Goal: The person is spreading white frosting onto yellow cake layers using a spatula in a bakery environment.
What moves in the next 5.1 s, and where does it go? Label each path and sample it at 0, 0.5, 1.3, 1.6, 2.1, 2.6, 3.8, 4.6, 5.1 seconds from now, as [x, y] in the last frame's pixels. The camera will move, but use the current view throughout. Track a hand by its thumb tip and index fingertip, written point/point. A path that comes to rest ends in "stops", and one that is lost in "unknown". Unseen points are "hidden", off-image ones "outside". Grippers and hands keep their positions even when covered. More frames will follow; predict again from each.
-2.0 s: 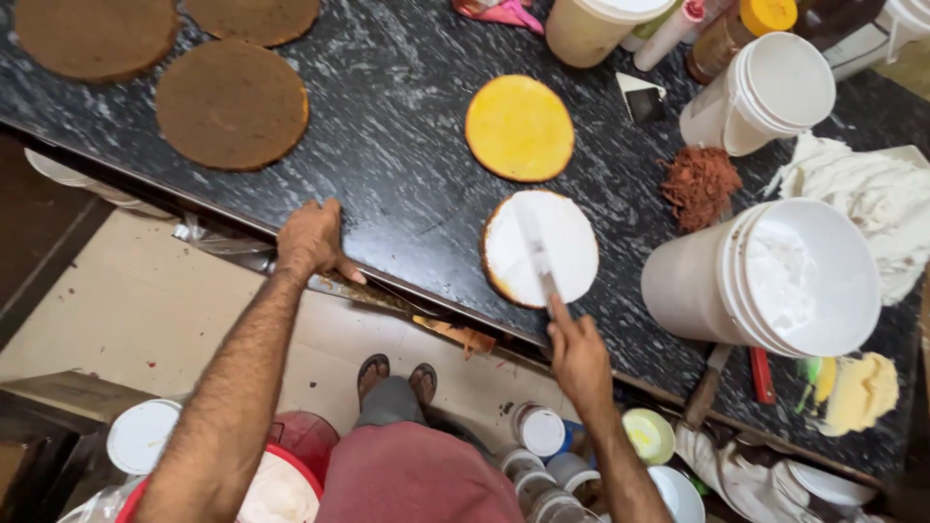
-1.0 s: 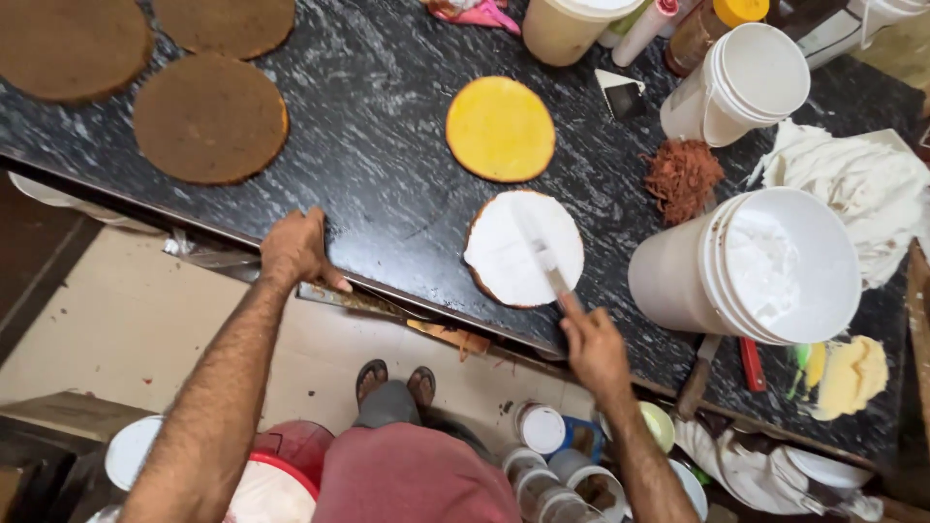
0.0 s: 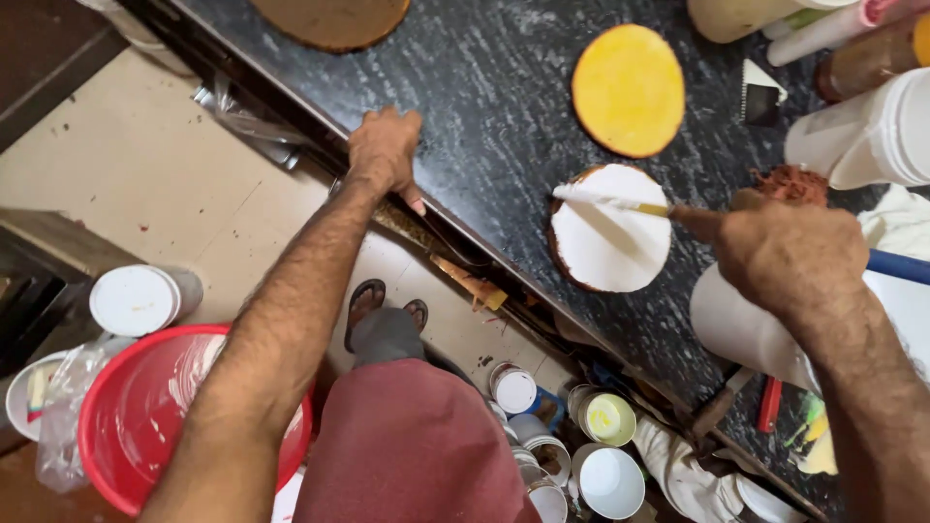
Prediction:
blue-handled icing spatula: [683, 215] [717, 297] outside [898, 274] [854, 305] stops
yellow cake layer: [628, 90] [628, 90] [628, 90] [628, 90] [640, 51] outside [444, 150] [621, 238] [610, 212]
left hand: [417, 210]/[408, 135] [417, 213]/[406, 137] [432, 197]/[422, 143] [584, 73]/[551, 34] [628, 53]/[600, 24] outside [424, 76]/[496, 106] [629, 181]/[625, 186] [616, 162]/[611, 124]
right hand: [717, 239]/[687, 221] [746, 364]/[723, 322] [873, 352]/outside [848, 302]/[884, 313] [769, 372]/[794, 355] [638, 263]/[650, 242] [522, 160]/[525, 142] [676, 253]/[676, 241] [655, 260]/[670, 252]

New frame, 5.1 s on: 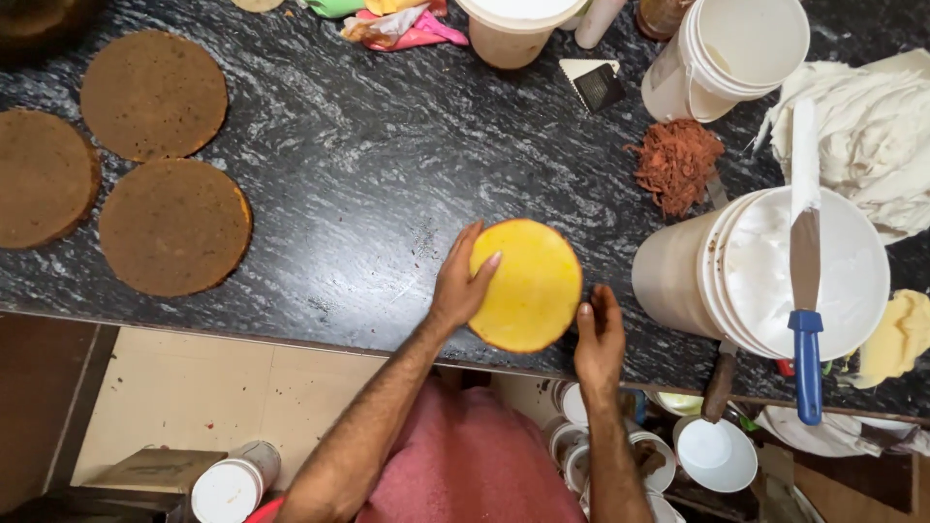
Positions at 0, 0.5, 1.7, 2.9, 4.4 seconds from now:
blue-handled icing spatula: [805, 264] [805, 264] [805, 264] [805, 264] [772, 382]
white frosting bucket: [763, 275] [763, 275] [763, 275] [763, 275] [750, 257]
left hand: [491, 254]/[472, 222] [548, 270]/[540, 215] [428, 338]/[402, 283] [519, 322]/[491, 259] [702, 270]/[665, 223]
right hand: [586, 306]/[602, 287] [604, 322]/[611, 300] [582, 302]/[565, 280] [578, 408]/[563, 354] [776, 480]/[792, 420]

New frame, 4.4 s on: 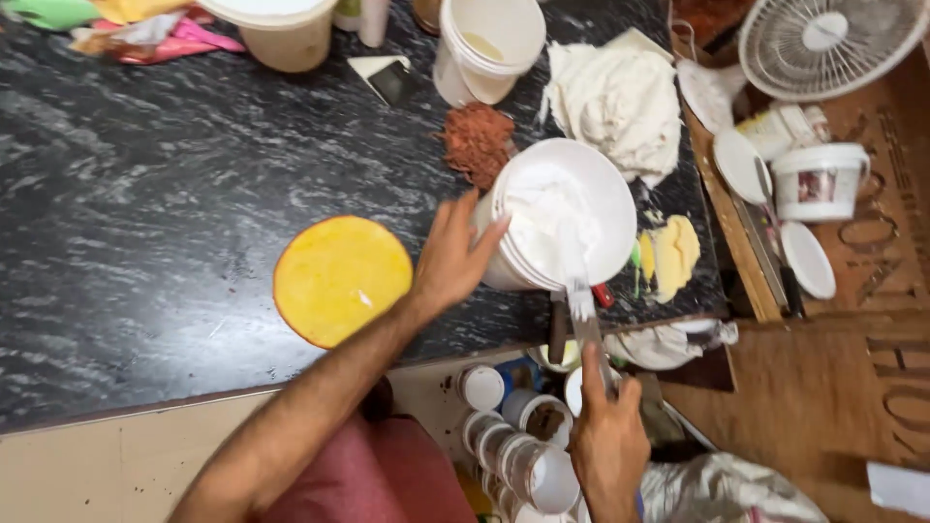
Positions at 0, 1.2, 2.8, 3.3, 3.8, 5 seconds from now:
blue-handled icing spatula: [584, 317] [617, 435] [507, 400] [517, 193] [414, 296] [46, 355]
white frosting bucket: [555, 215] [570, 324] [561, 250] [391, 275] stops
brown cake layer: outside outside outside outside outside [23, 266]
left hand: [503, 228]/[470, 191] [586, 317]/[589, 273] [498, 210]/[490, 186] outside outside outside
right hand: [600, 399]/[599, 344] [642, 498]/[642, 453] [521, 469]/[501, 440] [489, 204]/[487, 225] [412, 219]/[421, 223] [68, 408]/[53, 364]

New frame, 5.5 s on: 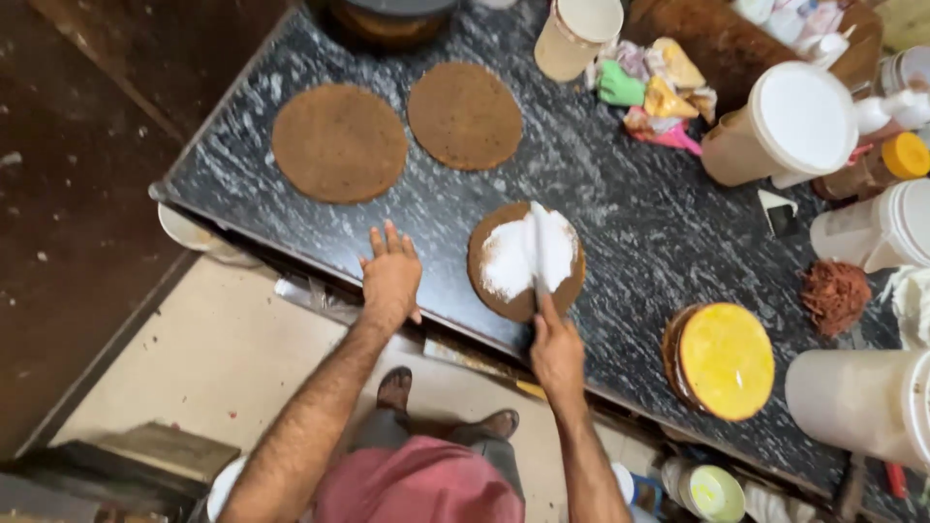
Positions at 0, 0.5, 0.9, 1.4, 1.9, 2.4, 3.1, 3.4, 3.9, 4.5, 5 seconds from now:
blue-handled icing spatula: [543, 288] [592, 307] [508, 345] [561, 295] [565, 336] [543, 359] [529, 352] [609, 309] [509, 325] [514, 338] [551, 334]
right hand: [544, 326]/[550, 301] [584, 345]/[590, 320] [523, 389]/[524, 357] [562, 323]/[569, 297] [564, 375]/[561, 347] [546, 405]/[553, 375] [545, 379]/[543, 349] [592, 345]/[602, 320] [521, 365]/[523, 327] [535, 367]/[530, 337] [559, 377]/[560, 349]

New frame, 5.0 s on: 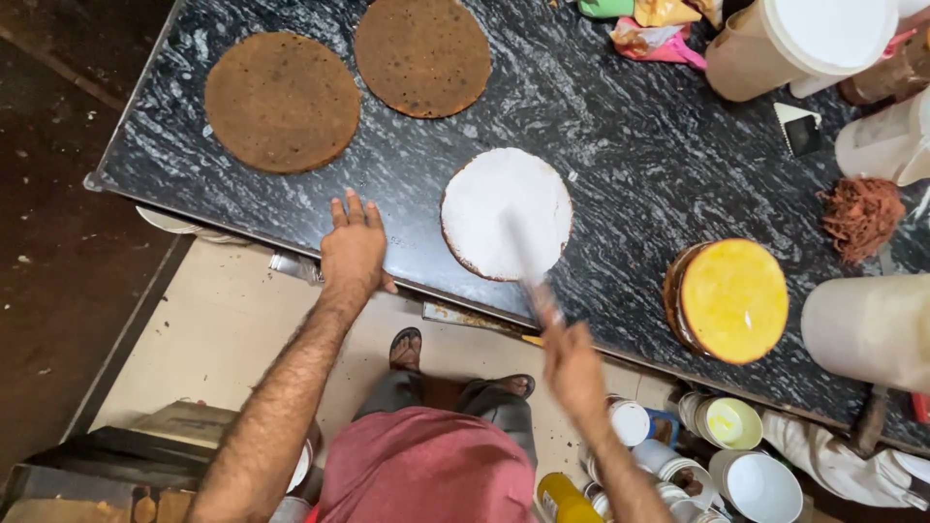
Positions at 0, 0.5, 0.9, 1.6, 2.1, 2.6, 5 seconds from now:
blue-handled icing spatula: [541, 296] [598, 249] [531, 313] [752, 390] outside outside hidden
white frosting bucket: [872, 331] [872, 331] [872, 331] [872, 331] [872, 331] [816, 344] hidden
brown cake layer: [282, 102] [282, 102] [282, 102] [282, 102] hidden hidden [240, 122]
left hand: [384, 291]/[368, 201] [383, 289]/[365, 199] [380, 292]/[363, 203] [382, 309]/[357, 232] [856, 368]/[827, 333] outside [252, 149]/[212, 130]
right hand: [552, 341]/[550, 312] [584, 285]/[588, 259] [546, 362]/[546, 331] [730, 438]/[736, 404] outside outside unknown

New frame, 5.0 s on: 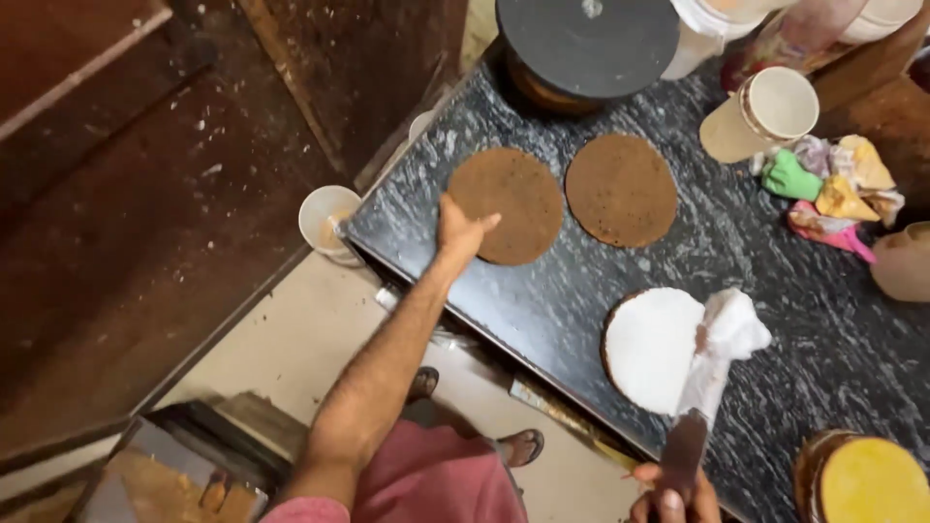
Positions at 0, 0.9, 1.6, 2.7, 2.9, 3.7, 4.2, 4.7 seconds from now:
blue-handled icing spatula: hidden [518, 269] [527, 260] [531, 305] [508, 285] [485, 254] [566, 276] [526, 282]
brown cake layer: [504, 205] [463, 219] stops
left hand: [499, 224]/[469, 200] [397, 277]/[387, 207] [384, 262]/[379, 202] [378, 234]/[376, 198] [381, 250]/[376, 196] [380, 246]/[377, 201] [377, 247]/[373, 190] [373, 223]/[372, 192]

